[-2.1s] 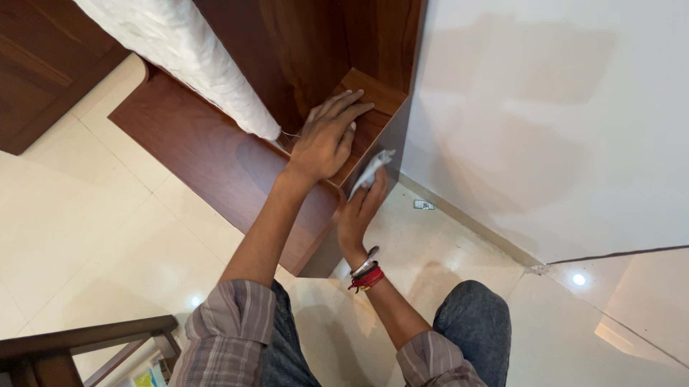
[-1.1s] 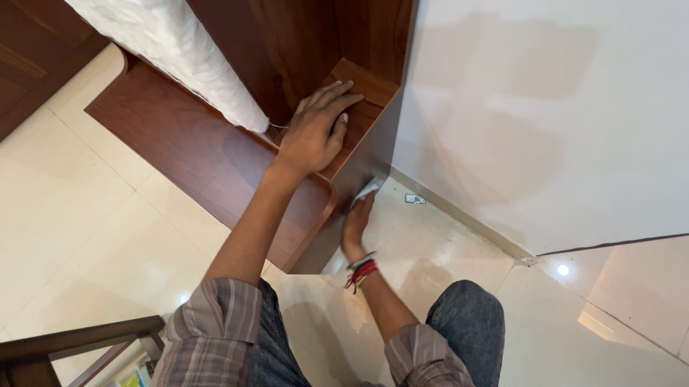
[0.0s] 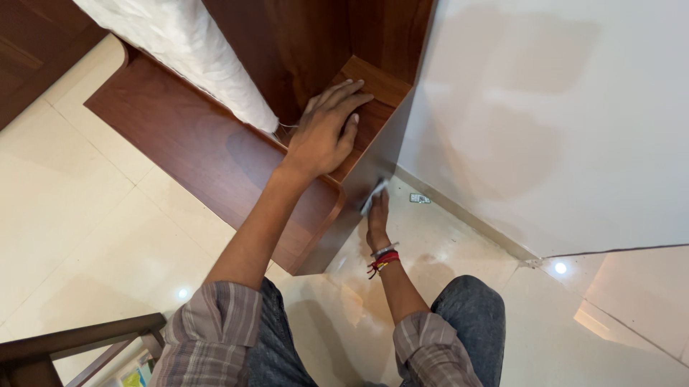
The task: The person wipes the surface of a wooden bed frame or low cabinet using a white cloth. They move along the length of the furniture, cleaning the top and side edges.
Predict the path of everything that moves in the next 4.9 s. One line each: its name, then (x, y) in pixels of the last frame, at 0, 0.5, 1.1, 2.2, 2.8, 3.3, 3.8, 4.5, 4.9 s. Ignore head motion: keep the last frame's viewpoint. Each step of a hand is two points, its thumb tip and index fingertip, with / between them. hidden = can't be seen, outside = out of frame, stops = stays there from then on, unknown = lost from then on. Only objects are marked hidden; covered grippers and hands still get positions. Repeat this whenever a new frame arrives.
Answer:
small white wiping cloth: (375, 195) (380, 164) (349, 180) (361, 203) (359, 221) (363, 218) (379, 182) (349, 212) (337, 213)
right hand: (377, 194)/(381, 183) (378, 174)/(390, 156) (346, 196)/(357, 175) (357, 211)/(368, 198) (360, 222)/(367, 205) (361, 225)/(367, 214) (373, 196)/(386, 182) (338, 230)/(353, 209) (329, 235)/(341, 212)

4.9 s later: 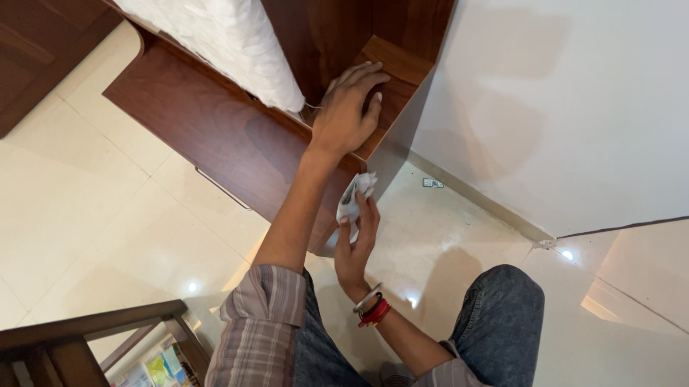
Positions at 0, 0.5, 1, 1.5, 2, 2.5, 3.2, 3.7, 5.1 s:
small white wiping cloth: (354, 199) (360, 201) (356, 222) (357, 241) (344, 230) (332, 243) (338, 258) (341, 255) (276, 230)
left hand: (376, 96)/(383, 77) (375, 98)/(382, 78) (378, 98)/(386, 80) (381, 99)/(388, 81) (378, 98)/(386, 80) (357, 154)/(366, 129) (318, 198)/(319, 182) (315, 198)/(319, 186) (264, 232)/(267, 224)
right hand: (346, 220)/(359, 198) (350, 219)/(370, 195) (350, 242)/(361, 219) (354, 243)/(363, 229) (337, 251)/(345, 225) (325, 256)/(333, 244) (340, 252)/(345, 240) (349, 237)/(354, 234) (283, 225)/(270, 199)

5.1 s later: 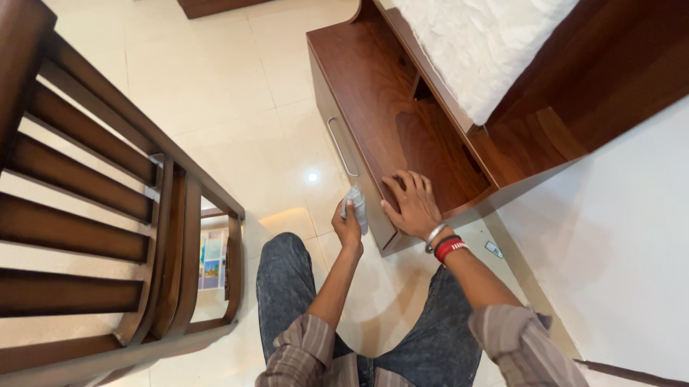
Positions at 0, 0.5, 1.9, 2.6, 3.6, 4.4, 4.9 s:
small white wiping cloth: (356, 207) (369, 198) (378, 230) (370, 202) (360, 166) (347, 127) (357, 169)
left hand: (348, 203)/(352, 199) (373, 211)/(367, 199) (386, 242)/(380, 235) (378, 217)/(371, 206) (361, 175)/(357, 168) (353, 137)/(349, 125) (362, 178)/(353, 167)
right hand: (384, 204)/(386, 179) (388, 189)/(393, 171) (394, 190)/(396, 176) (394, 192)/(396, 174) (391, 187)/(398, 164) stops

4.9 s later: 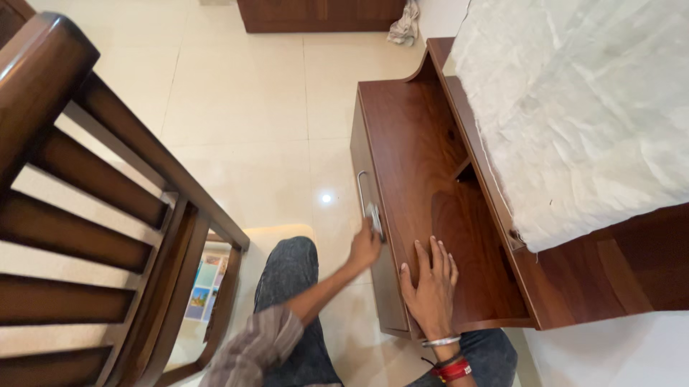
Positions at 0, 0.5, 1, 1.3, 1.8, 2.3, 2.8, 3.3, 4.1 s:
small white wiping cloth: (374, 218) (365, 166) (383, 184) (383, 251) (373, 240) (379, 261) (378, 244) (372, 229) (361, 171)
left hand: (376, 229)/(370, 214) (365, 176)/(363, 160) (373, 192)/(377, 183) (384, 274)/(375, 250) (373, 246)/(377, 234) (382, 272)/(378, 258) (380, 252)/(375, 240) (376, 233)/(370, 224) (360, 176)/(360, 166)
right hand: (405, 266)/(419, 242) (405, 267)/(419, 243) (406, 265)/(420, 241) (407, 263)/(421, 239) (407, 263)/(421, 239) (382, 210)/(400, 179) (382, 195)/(391, 164) (380, 185)/(390, 156) (381, 181)/(379, 142)

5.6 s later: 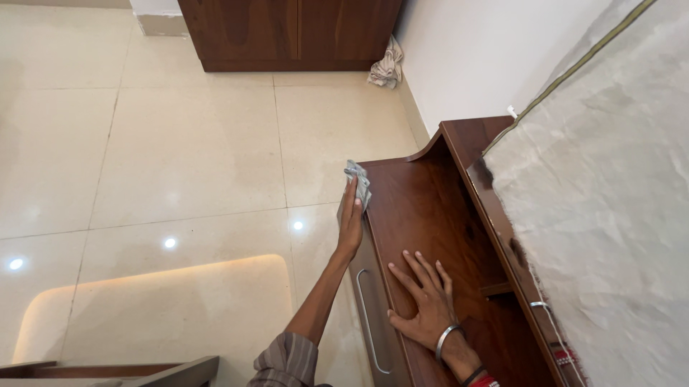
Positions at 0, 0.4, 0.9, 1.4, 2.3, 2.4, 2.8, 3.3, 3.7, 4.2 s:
small white wiping cloth: (358, 183) (342, 221) (341, 216) (350, 211) (354, 249) (355, 263) (352, 255) (361, 279) (355, 256) (362, 265)
left hand: (357, 201)/(352, 181) (347, 229)/(343, 217) (344, 220)/(341, 209) (355, 223)/(349, 207) (353, 251)/(355, 241) (355, 256)/(363, 256) (353, 250)/(359, 246) (355, 256)/(363, 269) (358, 254)/(362, 247) (348, 270)/(361, 258)
right hand: (392, 316)/(388, 262) (391, 308)/(390, 256) (391, 306)/(388, 254) (394, 303)/(391, 253) (394, 300)/(391, 255) stops

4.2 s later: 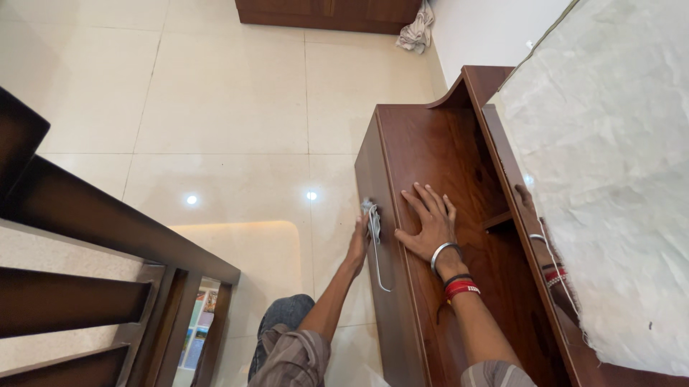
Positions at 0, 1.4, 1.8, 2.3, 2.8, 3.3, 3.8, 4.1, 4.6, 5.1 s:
small white wiping cloth: (370, 217) (381, 308) (381, 299) (367, 293) (386, 356) (388, 369) (397, 370) (381, 279) (385, 266) (375, 221)
left hand: (358, 219)/(370, 212) (387, 317)/(379, 304) (374, 312)/(378, 291) (365, 297)/(365, 284) (387, 366)/(380, 349) outside/(387, 366) outside/(393, 373) (392, 312)/(381, 282) (399, 290)/(384, 260) (382, 237)/(375, 216)
right hand: (400, 233)/(405, 191) (395, 227)/(412, 191) (390, 260)/(409, 222) (405, 258)/(413, 232) (404, 263)/(412, 234) (427, 365)/(434, 330) (441, 367)/(439, 338) (445, 366)/(443, 339) (426, 336)/(433, 301) (415, 272)/(419, 246)

